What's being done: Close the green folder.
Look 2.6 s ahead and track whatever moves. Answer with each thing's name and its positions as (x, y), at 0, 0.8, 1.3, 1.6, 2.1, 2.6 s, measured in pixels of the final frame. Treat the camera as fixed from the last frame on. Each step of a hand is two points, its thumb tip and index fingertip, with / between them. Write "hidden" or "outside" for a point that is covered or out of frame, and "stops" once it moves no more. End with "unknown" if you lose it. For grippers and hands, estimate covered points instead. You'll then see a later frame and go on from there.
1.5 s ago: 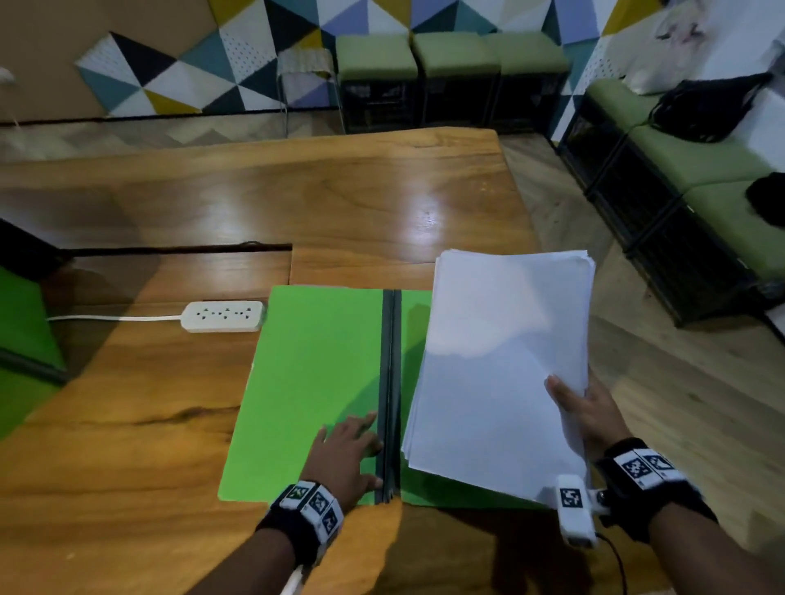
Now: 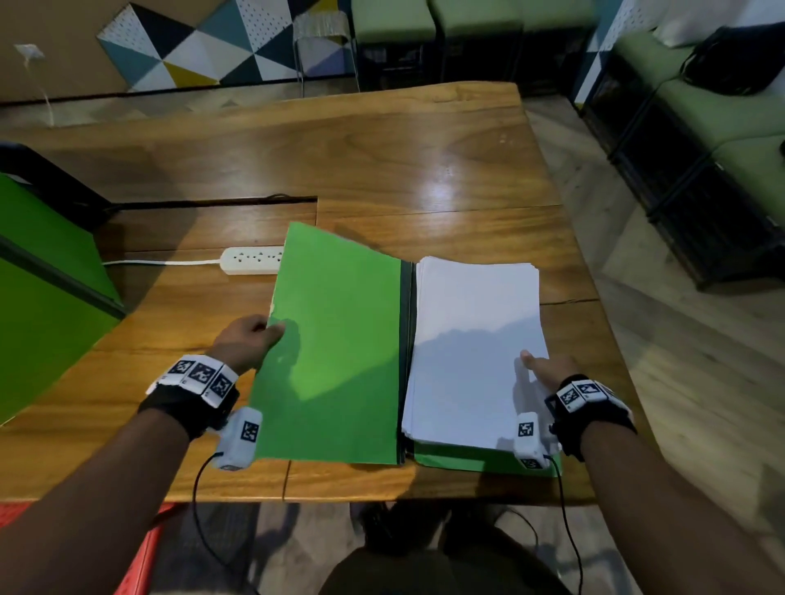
green folder: (383, 359) (478, 365) (487, 364) (476, 365) (320, 385) (264, 379)
left hand: (290, 321)/(283, 337) (436, 355)/(415, 338) (444, 363)/(401, 350) (442, 366)/(398, 351) (270, 399)/(238, 380) (209, 387)/(177, 362)
right hand: (518, 354)/(547, 368) (549, 381)/(541, 379) (571, 329)/(554, 359) (529, 367)/(535, 354) (373, 380)/(375, 337) (314, 370)/(328, 327)

